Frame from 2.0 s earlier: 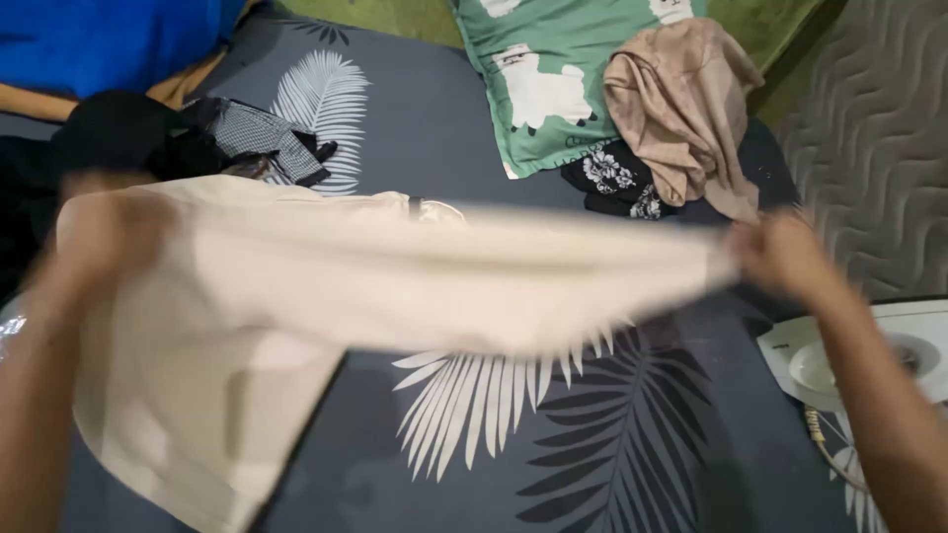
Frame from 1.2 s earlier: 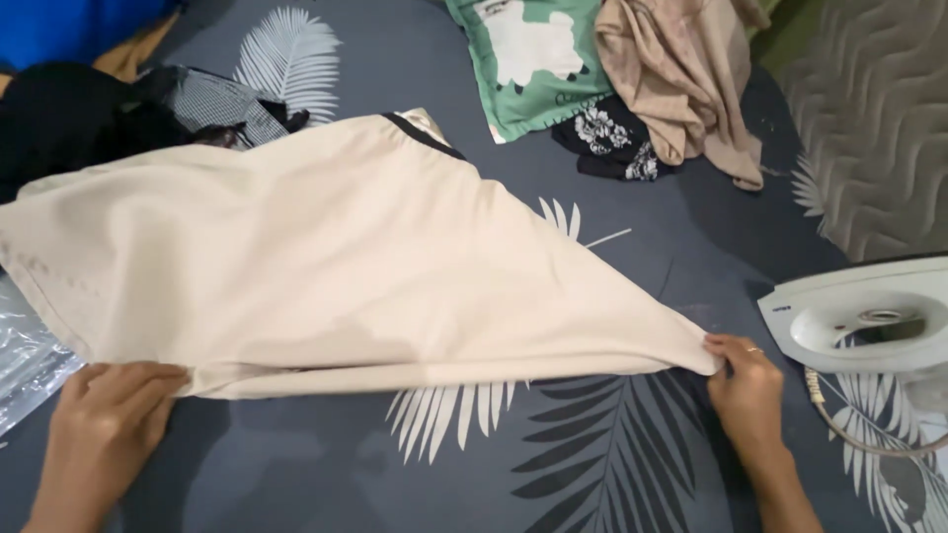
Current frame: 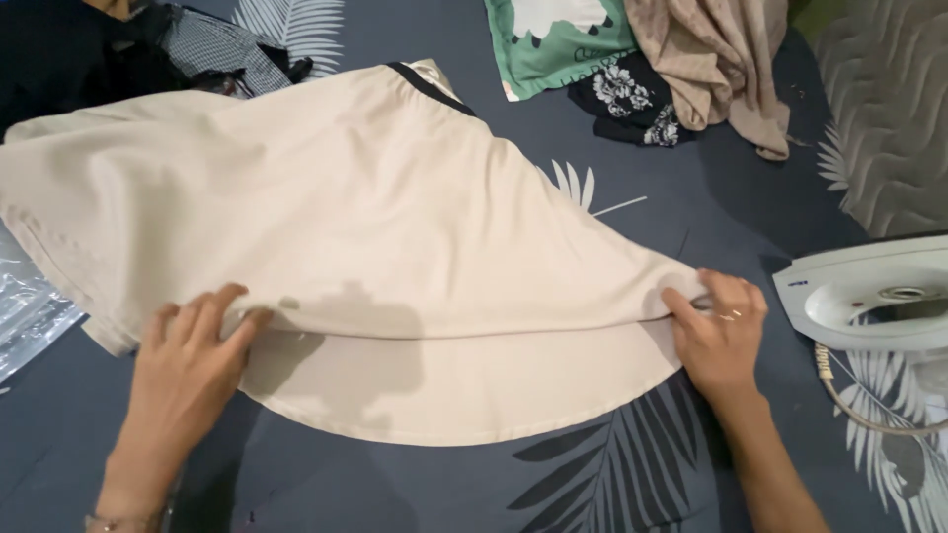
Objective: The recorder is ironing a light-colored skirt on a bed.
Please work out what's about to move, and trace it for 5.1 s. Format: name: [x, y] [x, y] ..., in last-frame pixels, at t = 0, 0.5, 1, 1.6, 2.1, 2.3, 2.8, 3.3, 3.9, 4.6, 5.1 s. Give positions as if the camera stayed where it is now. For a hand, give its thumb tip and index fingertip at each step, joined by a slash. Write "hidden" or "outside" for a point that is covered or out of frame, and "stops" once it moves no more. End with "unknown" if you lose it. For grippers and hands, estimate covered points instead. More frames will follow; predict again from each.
cream flared skirt with black waistband: [355, 249] [376, 242] [380, 244] [369, 250] [370, 271] [381, 274] [397, 275] [447, 269] [437, 251] [428, 260] [431, 260]
left hand: [235, 341]/[252, 316] [213, 280]/[210, 286] [279, 303]/[282, 277] [108, 317]/[105, 314] [351, 204]/[365, 188] [477, 164]/[480, 154] [456, 138]/[454, 133] [560, 135]/[557, 130] [417, 391]/[426, 355] [334, 391]/[356, 356] [435, 453]/[460, 387]
right hand: [681, 310]/[673, 291] [742, 262]/[748, 259] [676, 289]/[689, 250] [695, 355]/[689, 345] [658, 357]/[671, 341] [663, 358]/[674, 344] [737, 377]/[730, 374] [805, 353]/[805, 359] [661, 413]/[661, 372] [753, 391]/[747, 374] [621, 411]/[622, 380]

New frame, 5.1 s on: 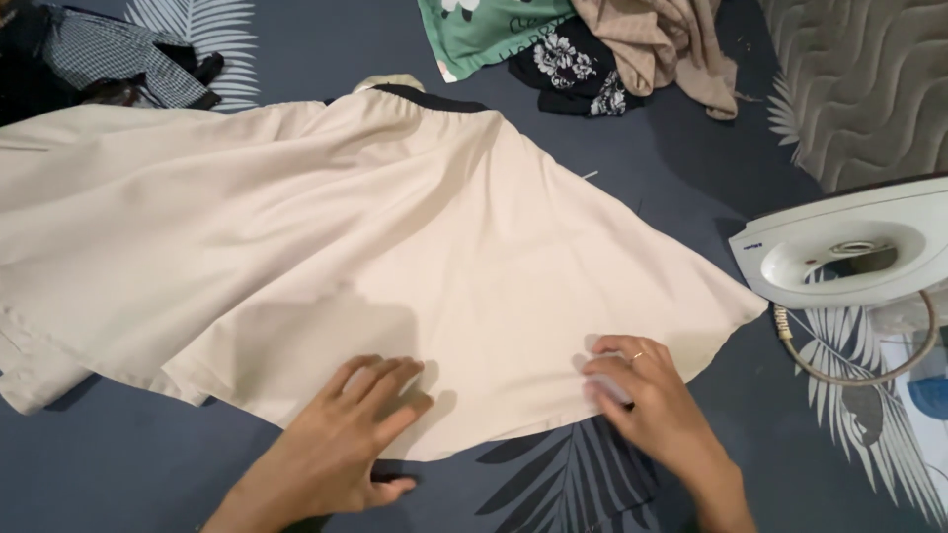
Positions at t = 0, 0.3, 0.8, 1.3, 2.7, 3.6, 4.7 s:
cream flared skirt with black waistband: [378, 266] [375, 264] [372, 270] [377, 262] [390, 243] [395, 208] [389, 252]
left hand: [403, 472]/[423, 400] [416, 430]/[417, 413] [418, 409]/[409, 403] [419, 414]/[404, 413] [460, 142]/[457, 139] [507, 235]/[529, 198] [388, 286]/[376, 234]
right hand: [592, 400]/[590, 369] [549, 421]/[558, 376] [525, 390]/[516, 366] [531, 393]/[518, 350] [516, 327]/[515, 284] [598, 272]/[598, 238] [816, 284]/[840, 275]

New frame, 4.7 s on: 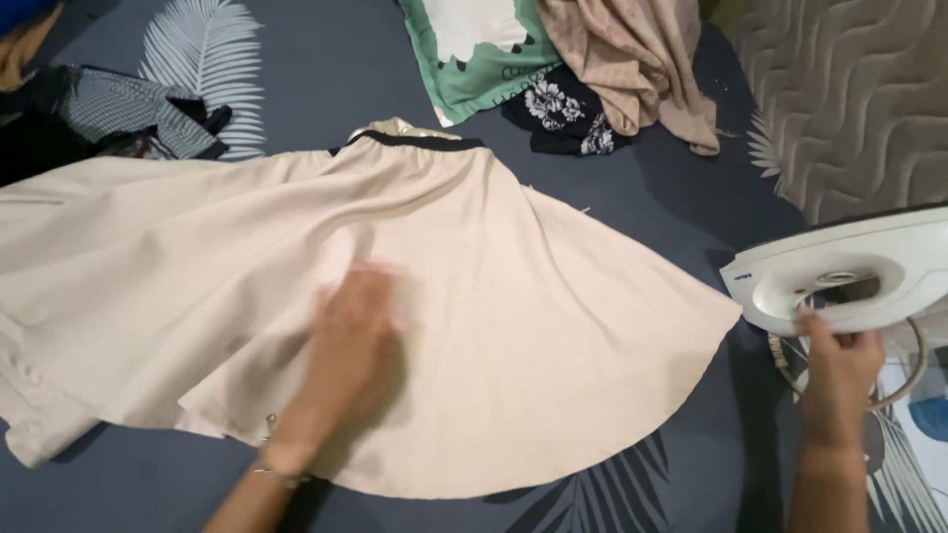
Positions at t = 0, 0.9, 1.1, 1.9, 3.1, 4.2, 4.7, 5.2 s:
cream flared skirt with black waistband: [393, 296] [365, 302] stops
white corded clothes iron: [837, 275] [575, 352] [586, 315] [567, 338] [471, 388] [639, 382] [498, 350] [458, 303]
left hand: [391, 327]/[379, 276] [373, 330]/[350, 280] [363, 329]/[340, 279] [346, 326]/[326, 280] [282, 330]/[264, 286] stops
right hand: [811, 315]/[833, 305] [556, 345]/[537, 293] [580, 307]/[575, 265] [570, 353]/[578, 310] [479, 399]/[482, 354] [637, 390]/[642, 356] [489, 352]/[510, 311] [441, 297]/[470, 272]

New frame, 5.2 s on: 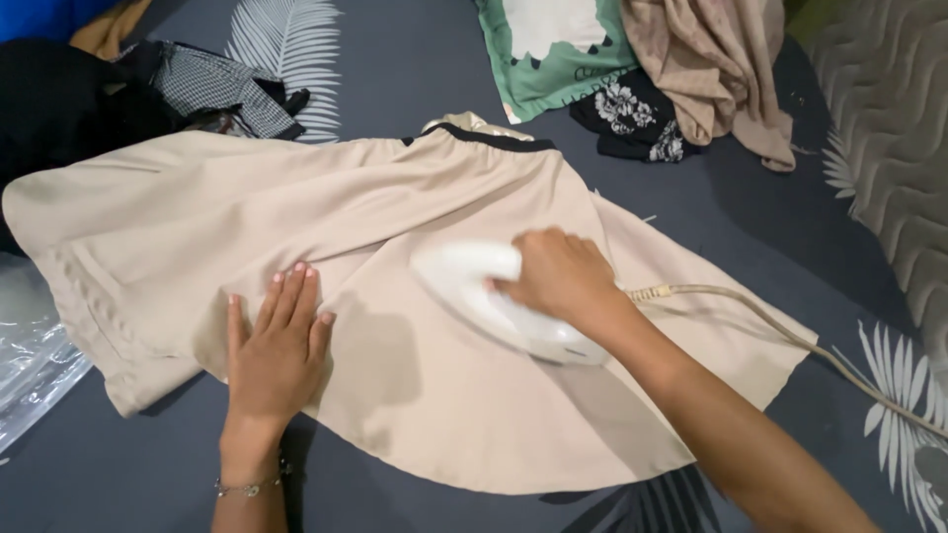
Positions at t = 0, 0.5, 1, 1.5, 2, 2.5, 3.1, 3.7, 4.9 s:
cream flared skirt with black waistband: [415, 296] [415, 296] [415, 296] [415, 296] [415, 296] [415, 296] [415, 296] [417, 306] [432, 306]
white corded clothes iron: [507, 301] [502, 366] [505, 296] [608, 390] [674, 419] [668, 401] [563, 399] [502, 469] [922, 306]
left hand: [325, 318]/[309, 273] [323, 318]/[307, 272] [323, 317]/[309, 272] [316, 319]/[300, 273] [343, 329]/[329, 281] [428, 362]/[427, 311] [325, 341]/[314, 298] [299, 333]/[297, 320] [463, 458]/[476, 431]
right hand: [487, 292]/[516, 269] [489, 374]/[511, 339] [479, 287]/[517, 268] [584, 403]/[604, 372] [654, 417]/[661, 375] [641, 399]/[653, 361] [544, 388]/[564, 354] [547, 454]/[530, 427] [894, 322]/[919, 320]

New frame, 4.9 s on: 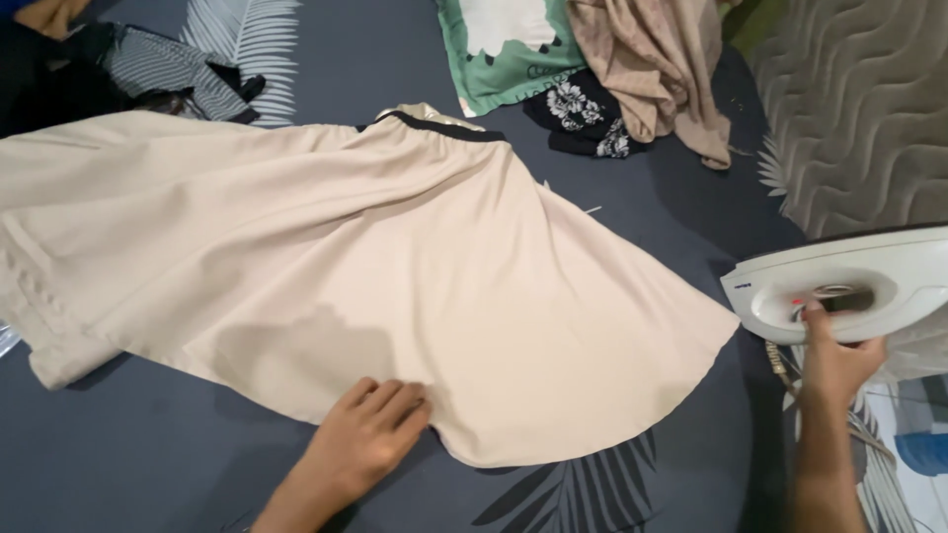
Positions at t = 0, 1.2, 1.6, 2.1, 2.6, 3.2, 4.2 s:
cream flared skirt with black waistband: [378, 277] [354, 283] [355, 279] [364, 285] [364, 277] [372, 278] [451, 234]
white corded clothes iron: [837, 290] [794, 283] stops
left hand: [409, 432]/[422, 406] [387, 464]/[389, 404] [424, 471]/[430, 433] [289, 447]/[311, 414] [291, 442]/[310, 409] [291, 317]/[299, 287] [360, 104]/[366, 70]
right hand: [818, 309]/[839, 307] [662, 399]/[668, 343] [540, 432]/[526, 389] [629, 395]/[621, 346] [493, 456]/[492, 395] [619, 300]/[615, 280] [609, 145]/[628, 120]

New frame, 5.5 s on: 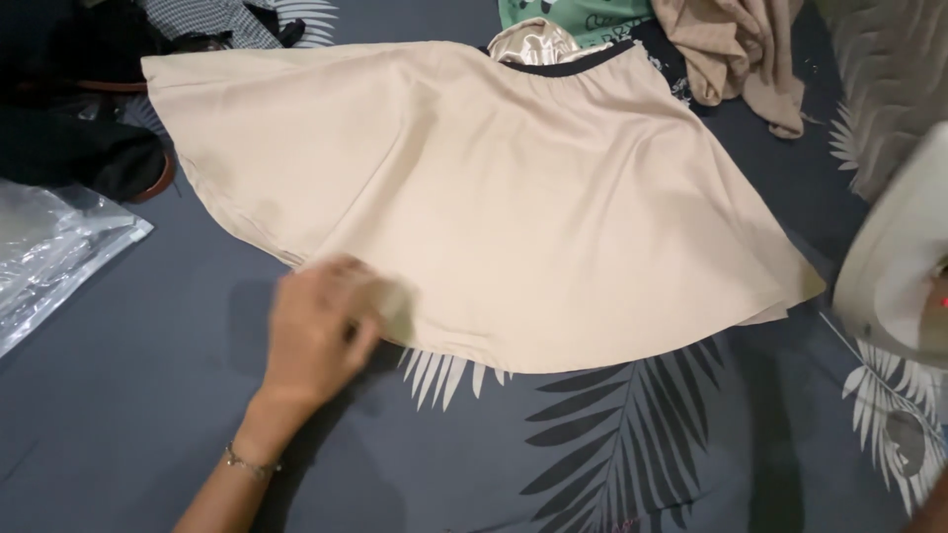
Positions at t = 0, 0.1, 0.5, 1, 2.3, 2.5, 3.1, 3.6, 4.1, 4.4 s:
white corded clothes iron: [907, 259] [855, 265] [524, 304] [498, 309] [584, 328] [554, 348] [444, 346] [498, 363] [513, 402] [659, 355]
left hand: [367, 309]/[364, 287] [322, 264]/[290, 243] [332, 243]/[272, 210] [306, 243]/[281, 224] [298, 246]/[273, 223] [295, 246]/[271, 219] [276, 233]/[252, 222] [250, 223]/[236, 223] [294, 239]/[264, 240] [267, 225]/[251, 232]

